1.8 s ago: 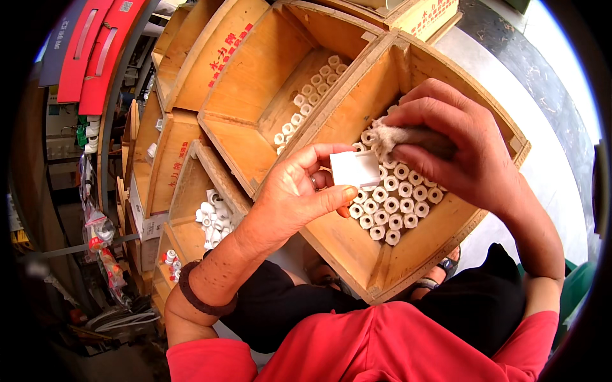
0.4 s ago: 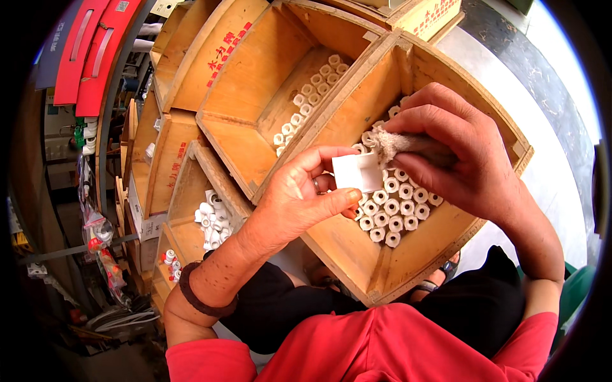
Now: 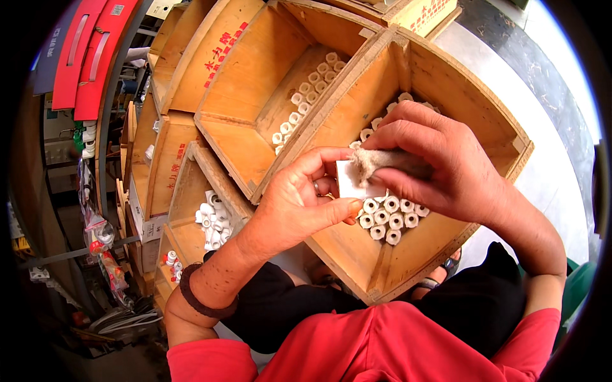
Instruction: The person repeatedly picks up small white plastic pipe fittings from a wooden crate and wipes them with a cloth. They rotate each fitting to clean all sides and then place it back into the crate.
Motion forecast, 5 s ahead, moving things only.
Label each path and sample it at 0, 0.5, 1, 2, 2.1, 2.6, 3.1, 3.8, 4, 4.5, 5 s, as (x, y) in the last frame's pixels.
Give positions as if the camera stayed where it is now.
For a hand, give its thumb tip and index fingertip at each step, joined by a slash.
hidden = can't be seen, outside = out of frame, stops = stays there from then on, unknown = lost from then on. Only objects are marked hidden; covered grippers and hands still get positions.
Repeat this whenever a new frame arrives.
beige wiping cloth: (381, 162) (373, 168) (368, 171) (393, 143) (386, 154) (395, 149) (398, 142) (371, 170) (401, 135) (372, 173) (386, 156)
white plastic pipe fitting: (356, 180) (343, 165) (339, 161) (352, 171) (352, 172) (352, 171) (344, 163) (339, 169) (345, 166) (342, 176) (348, 170)
left hand: (359, 203)/(356, 150) (350, 183)/(352, 153) (341, 174)/(349, 155) (349, 190)/(349, 151) (349, 190)/(350, 151) (345, 182)/(351, 151) (331, 167)/(346, 150) (341, 186)/(349, 152) (338, 181)/(345, 149) (350, 199)/(352, 150) (346, 188)/(346, 147)
right hand: (391, 178)/(381, 147) (389, 180)/(371, 149) (389, 181)/(373, 146) (408, 159)/(394, 129) (400, 169)/(386, 137) (403, 168)/(390, 137) (410, 156)/(392, 126) (391, 180)/(373, 151) (412, 154)/(398, 123) (387, 191)/(370, 156) (403, 173)/(383, 140)

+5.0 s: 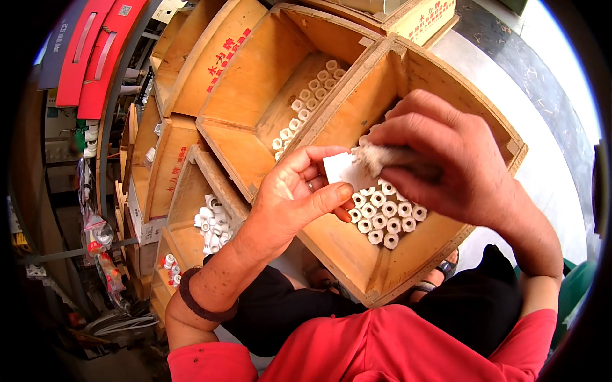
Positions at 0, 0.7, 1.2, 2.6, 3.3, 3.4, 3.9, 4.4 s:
beige wiping cloth: (384, 158) (366, 171) (368, 166) (394, 139) (378, 158) (396, 139) (366, 175) (391, 153)
white plastic pipe fitting: (348, 171) (339, 153) (340, 161) (345, 161) (343, 160) (344, 158) (342, 160) (351, 164)
left hand: (347, 188)/(346, 150) (330, 163)/(341, 140) (339, 175)/(347, 152) (329, 167)/(341, 147) (337, 167)/(348, 147) (334, 163)/(347, 146) (341, 170)/(352, 150) (345, 171)/(351, 150)
right hand: (401, 174)/(382, 142) (389, 177)/(371, 145) (389, 173)/(374, 147) (404, 151)/(388, 124) (399, 170)/(380, 138) (406, 154)/(389, 124) (388, 185)/(367, 151) (403, 165)/(384, 135)

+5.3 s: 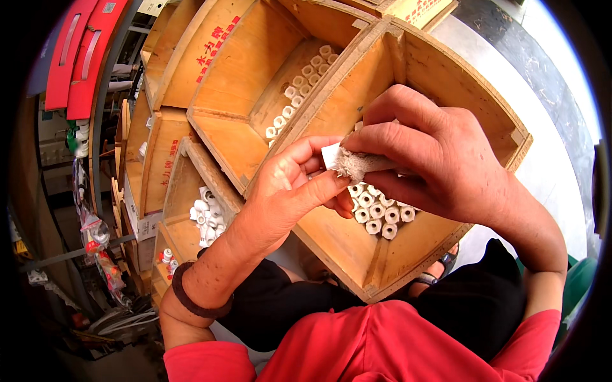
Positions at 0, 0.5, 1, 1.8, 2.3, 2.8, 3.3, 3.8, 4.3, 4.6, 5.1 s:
beige wiping cloth: (361, 165) (361, 167) (359, 162) (360, 160) (358, 174) (357, 171) (355, 167) (351, 165) (363, 147) (359, 162) (389, 127)
white plastic pipe fitting: (334, 156) (332, 148) (334, 148) (332, 146) (331, 152) (331, 154) (326, 151) (319, 150) (316, 149) (314, 148) (351, 178)
left hand: (343, 173)/(348, 145) (334, 160)/(344, 140) (317, 141)/(347, 145) (325, 155)/(346, 149) (316, 149)/(345, 148) (302, 141)/(342, 154) (290, 139)/(339, 152) (283, 139)/(335, 147) (277, 140)/(327, 144) (272, 138)/(325, 147) (338, 206)/(338, 148)
right hand: (388, 173)/(367, 138) (388, 172)/(364, 137) (387, 169)/(364, 131) (388, 160)/(367, 126) (386, 179)/(360, 144) (381, 181)/(355, 145) (376, 172)/(355, 136) (376, 175)/(350, 138) (386, 166)/(363, 130) (379, 164)/(362, 149) (373, 140)/(369, 121)

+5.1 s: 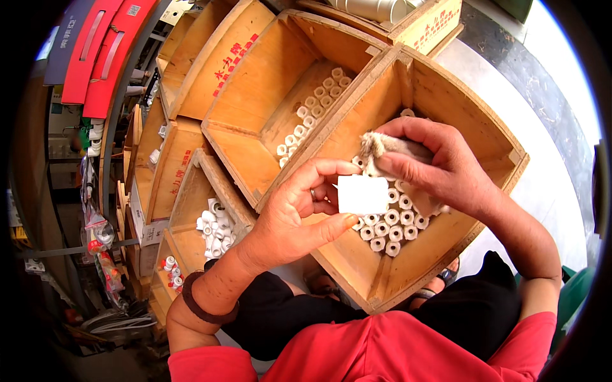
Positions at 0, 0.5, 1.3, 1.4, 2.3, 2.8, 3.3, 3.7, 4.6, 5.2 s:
beige wiping cloth: (398, 150) (360, 192) (368, 185) (378, 179) (448, 72) (456, 70) stops
white plastic pipe fitting: (362, 195) (340, 170) (335, 160) (336, 160) (342, 169) (357, 178) (381, 194) (405, 159) (406, 130) (407, 131)
left hand: (351, 219)/(351, 167) (338, 194)/(333, 159) (305, 160)/(334, 150) (308, 164)/(335, 152) (322, 196)/(336, 151) (350, 209)/(355, 159) (379, 219)/(380, 185) (410, 175)/(400, 153) (409, 140)/(404, 120) (405, 145)/(401, 117)
right hand: (384, 161)/(380, 144) (382, 203)/(365, 177) (384, 191)/(372, 175) (385, 186)/(374, 168) (449, 73)/(441, 59) (447, 70)/(446, 61) stops

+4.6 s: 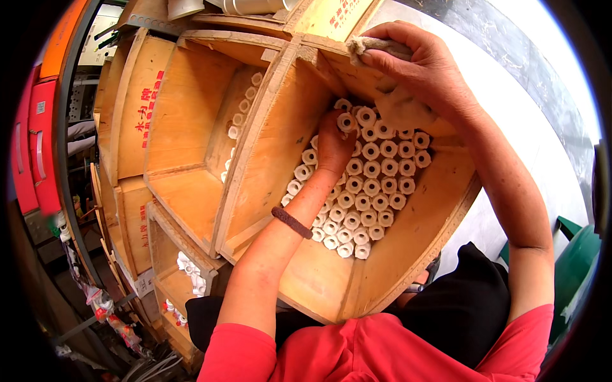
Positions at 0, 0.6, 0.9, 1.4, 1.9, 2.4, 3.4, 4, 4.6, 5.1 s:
beige wiping cloth: (381, 49) (382, 48) (384, 47) (386, 45) (394, 43) (416, 46) (398, 46) (399, 41) (390, 39) (279, 128)
white plastic pipe fitting: (233, 132) (233, 132) (233, 132) (233, 132) (233, 132) (245, 128) (206, 111) (198, 130) (217, 189) (232, 221)
left hand: (353, 130)/(342, 110) (351, 137)/(337, 108) (350, 152)/(329, 112) (350, 217)/(348, 168) (226, 123)/(224, 116) (250, 130)/(241, 123) (195, 113)/(204, 108) (184, 128)/(204, 106) (226, 203)/(234, 169) (247, 234)/(225, 201)
right hand: (369, 56)/(366, 41) (368, 53)/(368, 38) (371, 53)/(370, 38) (379, 52)/(373, 42) (393, 53)/(389, 42) (419, 56)/(412, 39) (400, 54)/(393, 42) (393, 46)/(394, 36) (387, 41)/(388, 29) (276, 140)/(257, 114)

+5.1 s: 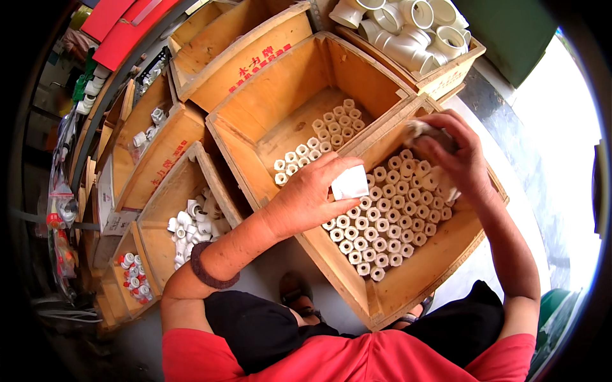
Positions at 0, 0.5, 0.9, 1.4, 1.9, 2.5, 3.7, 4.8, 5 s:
beige wiping cloth: (430, 137) (394, 182) (381, 189) (420, 170) (393, 186) (385, 196) (410, 177) (394, 202) (417, 182)
white plastic pipe fitting: (349, 182) (353, 186) (356, 189) (356, 185) (358, 185) (364, 194) (374, 192) stops
left hand: (355, 199)/(358, 164) (355, 207)/(356, 169) (366, 213)/(369, 173) (365, 207)/(366, 170) (365, 204)/(367, 170) (372, 211)/(376, 177) (373, 196)/(375, 176) (374, 206)/(380, 188) (370, 203)/(375, 188)
right hand: (423, 142)/(422, 122) (401, 191)/(396, 172) (388, 200)/(383, 169) (420, 181)/(416, 159) (401, 196)/(395, 173) (390, 206)/(386, 180) (414, 189)/(408, 165) (405, 210)/(404, 189) (424, 192)/(418, 171)

